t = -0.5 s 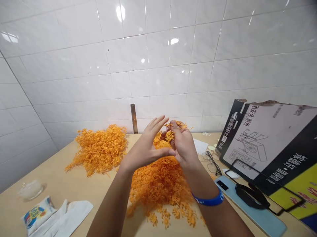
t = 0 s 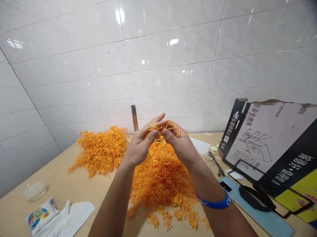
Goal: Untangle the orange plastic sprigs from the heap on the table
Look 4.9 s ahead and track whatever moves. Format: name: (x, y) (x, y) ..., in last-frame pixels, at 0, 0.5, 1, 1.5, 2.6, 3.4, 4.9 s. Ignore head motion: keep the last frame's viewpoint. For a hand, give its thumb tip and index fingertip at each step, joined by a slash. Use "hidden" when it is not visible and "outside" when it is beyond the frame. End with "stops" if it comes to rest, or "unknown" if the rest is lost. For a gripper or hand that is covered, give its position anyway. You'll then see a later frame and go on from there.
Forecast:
tangled bunch of orange plastic sprigs: (161, 131) (159, 141) (159, 134) (157, 136) (162, 129) (176, 152) (156, 141)
left hand: (159, 130)/(169, 122) (157, 128)/(170, 129) (152, 131)/(153, 122) (154, 125)/(164, 129) (160, 134)/(162, 124) (96, 119)/(101, 120) (158, 132)/(165, 132)
right hand: (161, 130)/(158, 127) (153, 145)/(159, 154) (158, 129)/(162, 144) (157, 127)/(159, 138) (162, 126)/(157, 129) (170, 138)/(172, 153) (148, 142)/(147, 140)

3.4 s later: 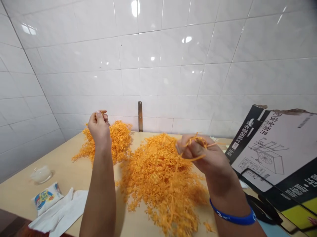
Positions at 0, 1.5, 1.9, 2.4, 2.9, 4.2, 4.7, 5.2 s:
tangled bunch of orange plastic sprigs: (191, 153) (167, 139) (170, 138) (170, 167) (173, 134) (195, 174) (186, 133) (176, 143)
left hand: (106, 111)/(111, 113) (171, 131)/(177, 131) (174, 140)/(184, 138) (151, 117)/(151, 122) (161, 126)/(162, 120) (95, 115)/(99, 120) (150, 123)/(150, 122) (173, 134)/(178, 121)
right hand: (186, 138)/(185, 153) (159, 140)/(156, 138) (162, 138)/(166, 145) (167, 148)/(179, 160) (173, 128)/(170, 135) (189, 156)/(198, 168) (190, 125)/(188, 136) (174, 132)/(167, 135)

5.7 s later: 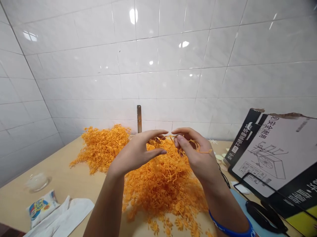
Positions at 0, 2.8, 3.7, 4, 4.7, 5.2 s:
tangled bunch of orange plastic sprigs: (177, 146) (177, 146) (164, 156) (157, 180) (177, 138) (171, 138)
left hand: (168, 152)/(169, 134) (154, 135)/(156, 135) (173, 140)/(180, 143) (148, 120)/(156, 131) (152, 122)/(160, 121) (168, 135)/(170, 137)
right hand: (178, 134)/(172, 135) (176, 143)/(178, 151) (156, 157)/(164, 167) (156, 166)/(169, 182) (179, 129)/(177, 139) (175, 133)/(172, 139)

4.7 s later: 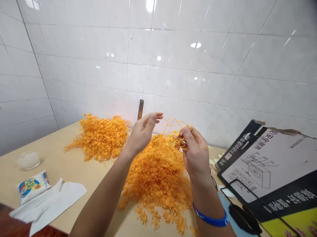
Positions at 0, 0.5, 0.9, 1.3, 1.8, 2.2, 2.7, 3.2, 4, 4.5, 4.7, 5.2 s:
tangled bunch of orange plastic sprigs: (180, 136) (176, 135) (179, 137) (173, 145) (179, 150) (187, 159) (182, 137) (183, 136) (170, 136) (171, 136) (174, 139) (174, 138)
left hand: (159, 116)/(166, 117) (174, 132)/(174, 134) (172, 130)/(173, 138) (172, 130)/(170, 140) (168, 122)/(161, 135) (149, 116)/(149, 122) (153, 139)/(151, 140) (161, 118)/(170, 126) (164, 118)/(167, 123) (168, 124)/(167, 126) (178, 133)/(180, 127) (174, 132)/(181, 131)
right hand: (184, 128)/(180, 137) (182, 131)/(176, 136) (167, 140)/(177, 137) (166, 144)/(174, 157) (181, 145)/(180, 160) (187, 140)/(179, 148) (184, 129)/(182, 138) (186, 128)/(183, 135) (170, 138)/(168, 139) (177, 130)/(168, 130) (177, 128)/(172, 138) (164, 139)/(164, 143)

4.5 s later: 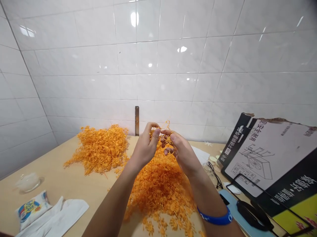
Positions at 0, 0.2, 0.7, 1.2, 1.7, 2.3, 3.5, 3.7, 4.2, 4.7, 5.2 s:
tangled bunch of orange plastic sprigs: (164, 139) (168, 142) (167, 141) (168, 140) (166, 141) (168, 140) (167, 138) (173, 136) (194, 139) (176, 138) (173, 137)
left hand: (160, 128)/(160, 130) (170, 136)/(173, 130) (167, 135)/(174, 134) (170, 142)/(176, 137) (168, 136)/(175, 139) (141, 118)/(148, 128) (167, 133)/(173, 138) (167, 137)/(170, 140) (151, 134)/(159, 129) (156, 153)/(150, 142) (153, 144)/(150, 149)
right hand: (169, 133)/(162, 134) (169, 131)/(166, 141) (157, 144)/(159, 147) (165, 142)/(165, 152) (162, 142)/(170, 155) (175, 139)/(181, 155) (166, 141)/(174, 157) (172, 136)/(169, 146) (189, 127)/(189, 134) (172, 130)/(171, 135) (166, 134)/(169, 136)

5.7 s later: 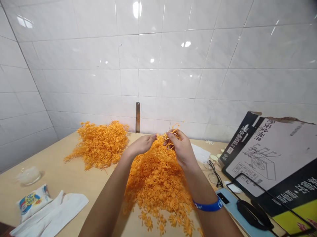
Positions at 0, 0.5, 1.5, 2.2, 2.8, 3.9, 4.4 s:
tangled bunch of orange plastic sprigs: (172, 136) (170, 137) (181, 130) (188, 134) (141, 228) hidden hidden
left hand: (158, 134)/(157, 142) (171, 137)/(172, 126) (158, 121)/(161, 129) (157, 139)/(154, 138) (140, 203)/(142, 195) unknown
right hand: (166, 131)/(168, 134) (167, 130)/(165, 132) (179, 129)/(175, 139) (189, 132)/(181, 119) outside/(128, 201) outside unknown

